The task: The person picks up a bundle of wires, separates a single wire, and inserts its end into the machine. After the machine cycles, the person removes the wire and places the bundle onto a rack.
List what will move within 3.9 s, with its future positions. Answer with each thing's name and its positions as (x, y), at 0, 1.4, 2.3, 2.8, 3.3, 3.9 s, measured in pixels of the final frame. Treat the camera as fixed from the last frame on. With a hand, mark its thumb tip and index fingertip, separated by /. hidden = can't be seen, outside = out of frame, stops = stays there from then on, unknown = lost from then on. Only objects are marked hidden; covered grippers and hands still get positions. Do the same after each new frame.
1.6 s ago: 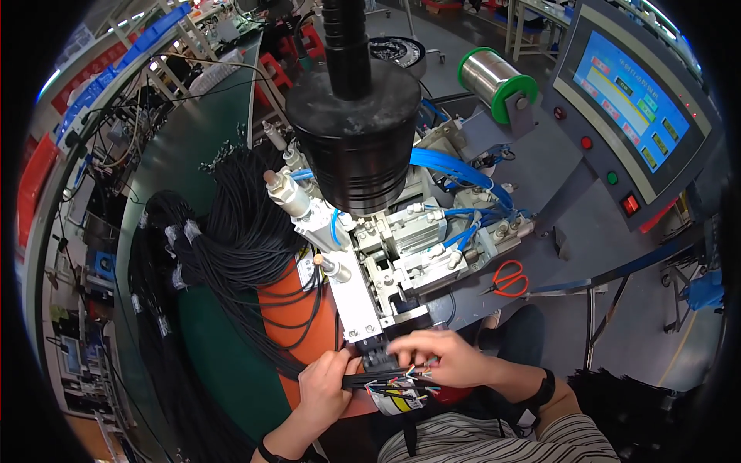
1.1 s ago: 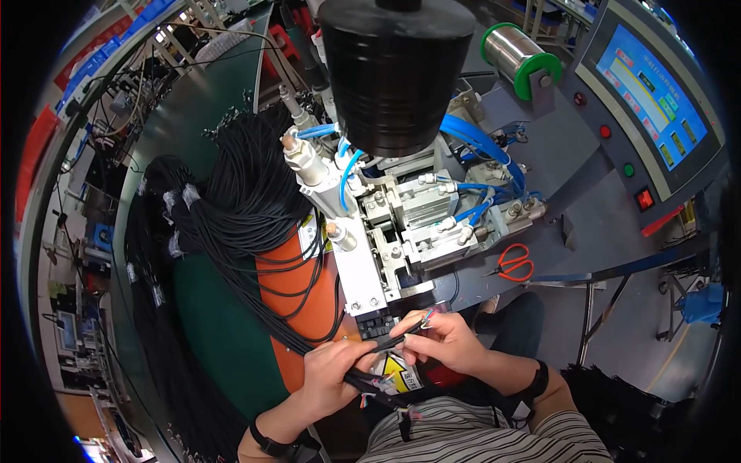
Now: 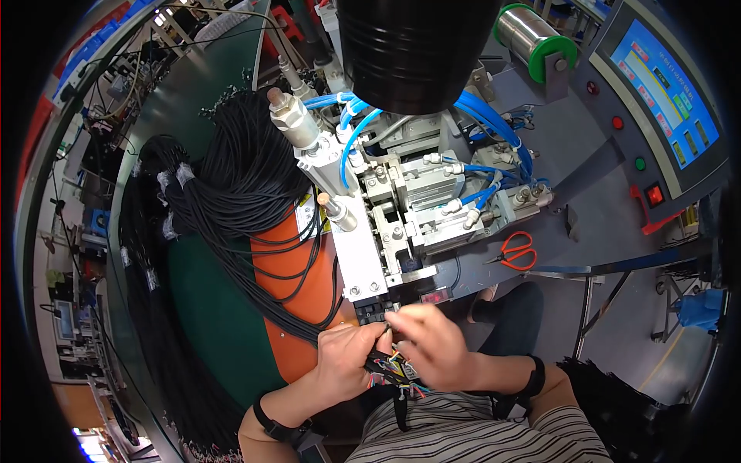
bundle of black cables with colored wire ends: (303, 331) (305, 333) (285, 322) (296, 330) (299, 333) (303, 332)
left hand: (393, 346)/(388, 330) (380, 341)/(389, 309) (355, 344)/(367, 313) (386, 348)/(384, 332) (390, 358)/(390, 328) (395, 350)/(386, 338)
right hand: (394, 338)/(386, 311) (406, 315)/(414, 311) (406, 311)/(408, 300) (410, 332)/(396, 317) (401, 332)/(393, 326) (402, 329)/(390, 316)

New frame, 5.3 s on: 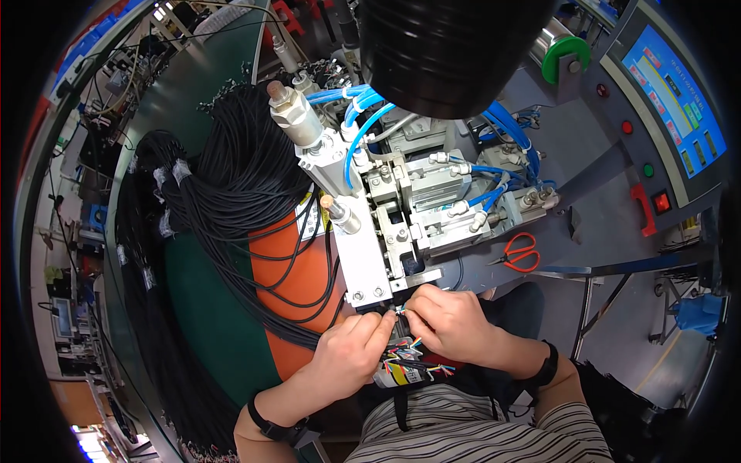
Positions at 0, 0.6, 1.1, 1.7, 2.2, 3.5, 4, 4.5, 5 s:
bundle of black cables with colored wire ends: (303, 337) (306, 335) (281, 333) (298, 334) (300, 331) (305, 328) (306, 329) stops
left hand: (379, 348)/(395, 313) (385, 345)/(397, 313) (346, 340)/(356, 311) (382, 353)/(383, 326) (387, 350)/(381, 334) (389, 355)/(388, 352) (383, 360)/(385, 352) (382, 349)/(396, 319) (381, 347)/(396, 315)
right hand: (410, 316)/(414, 311) (409, 313)/(413, 309) (413, 323)/(411, 311) (402, 336)/(387, 321) (406, 328)/(392, 327) (405, 329)/(396, 324) (408, 337)/(394, 332) (413, 317)/(416, 315) (413, 324)/(418, 317)

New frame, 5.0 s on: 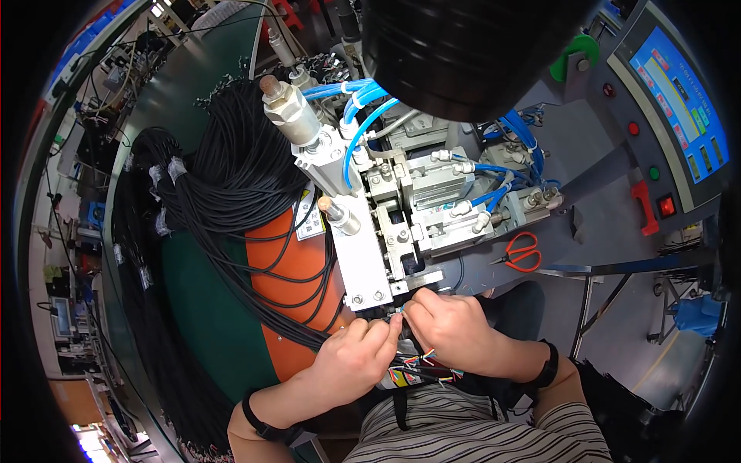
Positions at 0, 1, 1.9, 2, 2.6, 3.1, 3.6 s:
bundle of black cables with colored wire ends: (306, 336) (270, 316) (296, 325) (292, 330) (298, 333) (301, 331) (304, 332)
left hand: (380, 349)/(396, 317) (332, 347)/(350, 323) (372, 340)/(368, 326) (376, 347)/(373, 330) (389, 350)/(394, 331) (395, 338)/(388, 332) (397, 356)/(393, 341)
right hand: (412, 325)/(417, 318) (385, 311)/(389, 310) (389, 344)/(378, 329) (394, 348)/(384, 335) (399, 334)/(385, 319) (404, 337)/(392, 313) (407, 333)/(400, 328)

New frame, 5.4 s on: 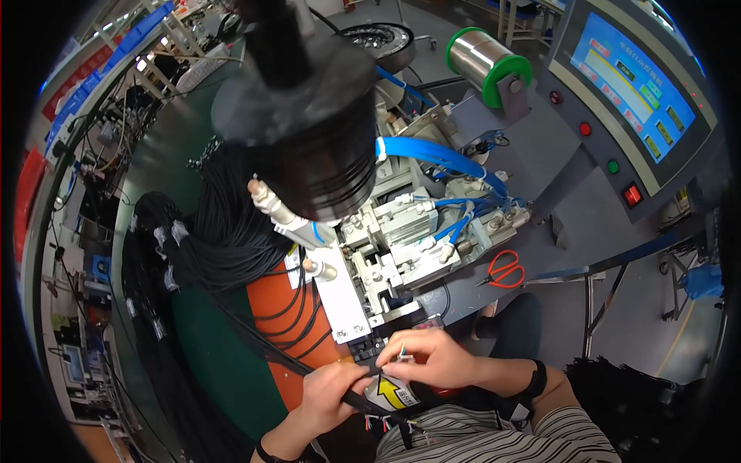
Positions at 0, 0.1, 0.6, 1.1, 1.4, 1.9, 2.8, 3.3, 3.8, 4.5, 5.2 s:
left hand: (363, 373)/(354, 369) (370, 374)/(360, 371) (378, 369)/(373, 358) (385, 371)/(383, 357) (383, 371)/(377, 357) (379, 370)/(375, 365) (382, 369)/(378, 352) (373, 383)/(381, 347) (378, 376)/(384, 343) (324, 357)/(333, 336) (336, 347)/(336, 336)
right hand: (390, 369)/(379, 359) (390, 363)/(377, 353) (391, 366)/(376, 356) (393, 362)/(385, 349) (391, 354)/(379, 344) (389, 351)/(379, 346) (395, 345)/(394, 341) (398, 345)/(400, 341) (398, 340)/(398, 335) (377, 339)/(373, 321) (365, 334)/(357, 330)

